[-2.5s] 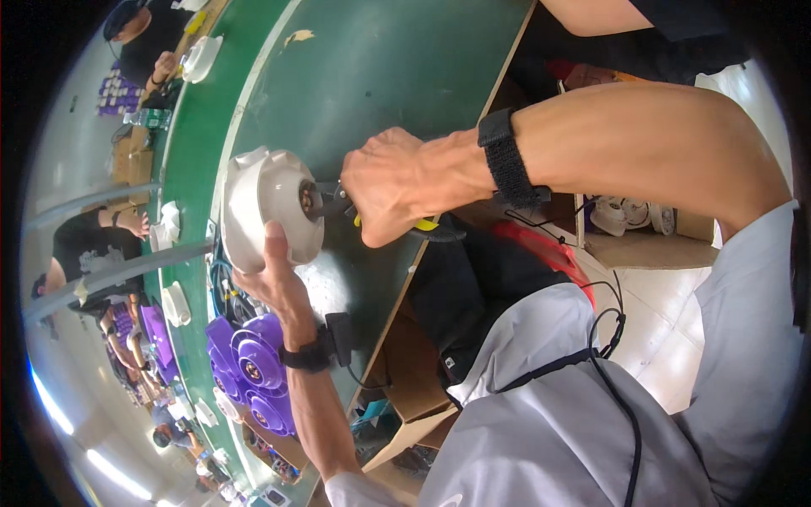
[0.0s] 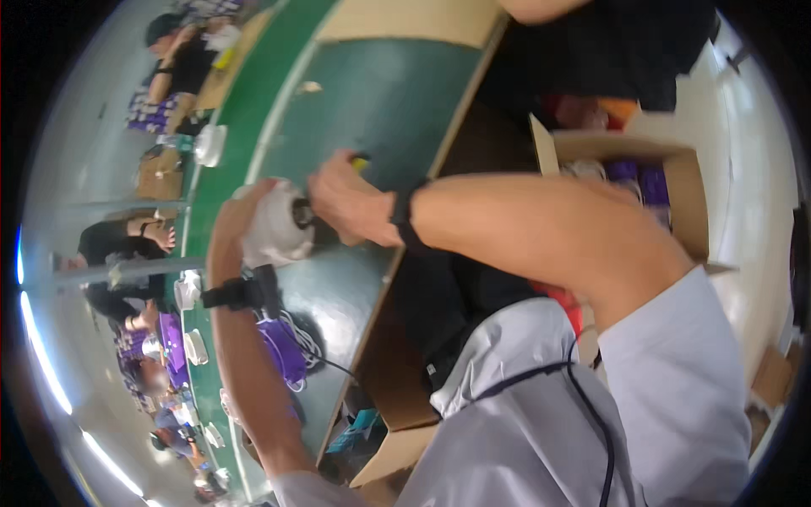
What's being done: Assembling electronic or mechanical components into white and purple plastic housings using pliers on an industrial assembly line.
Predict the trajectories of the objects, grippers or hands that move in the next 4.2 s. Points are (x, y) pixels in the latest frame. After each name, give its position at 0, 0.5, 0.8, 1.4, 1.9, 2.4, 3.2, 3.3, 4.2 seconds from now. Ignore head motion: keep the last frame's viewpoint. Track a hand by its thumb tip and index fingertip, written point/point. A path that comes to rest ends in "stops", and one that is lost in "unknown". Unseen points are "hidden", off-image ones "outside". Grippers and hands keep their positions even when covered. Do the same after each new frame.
white round plastic housing: (274, 224) (302, 201) (323, 202) (295, 210) (280, 220) (282, 219) (275, 218) (278, 222) (293, 206)
yellow and black pliers: (340, 190) (326, 212) (351, 132) (378, 122) (354, 199) (357, 203) (342, 196) (341, 201) (353, 170)
left hand: (268, 180)/(269, 200) (295, 222)/(281, 217) (299, 220)/(301, 226) (274, 228)/(280, 220) (275, 230)/(265, 223) (287, 229)/(263, 221) (267, 219)/(254, 213) (265, 218)/(254, 212) (287, 221)/(264, 213)
right hand: (352, 221)/(340, 201) (332, 227)/(343, 201) (347, 166)/(356, 145) (369, 143)/(379, 121) (358, 228)/(347, 176) (359, 227)/(360, 189) (354, 214)/(349, 172) (350, 212)/(343, 173) (353, 202)/(360, 161)

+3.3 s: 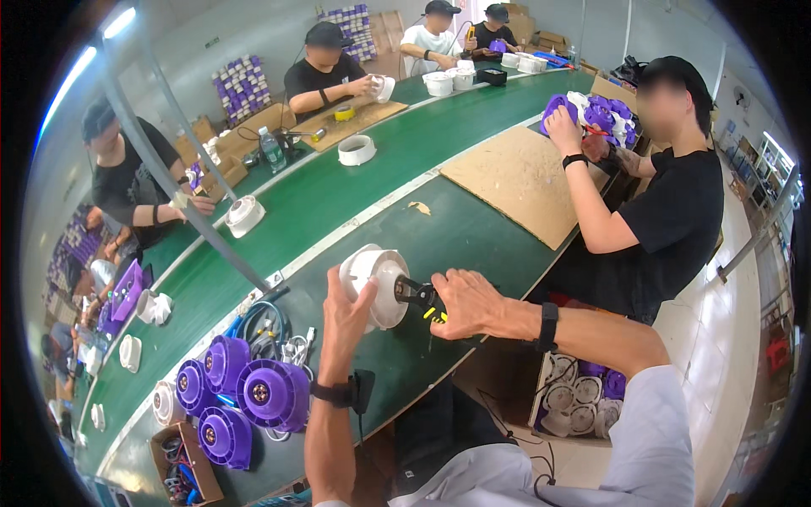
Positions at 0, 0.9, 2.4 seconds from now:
yellow and black pliers: (432, 303) (455, 287) (428, 290)
left hand: (372, 276)/(352, 263) (380, 290)/(353, 270) (356, 299)/(354, 288)

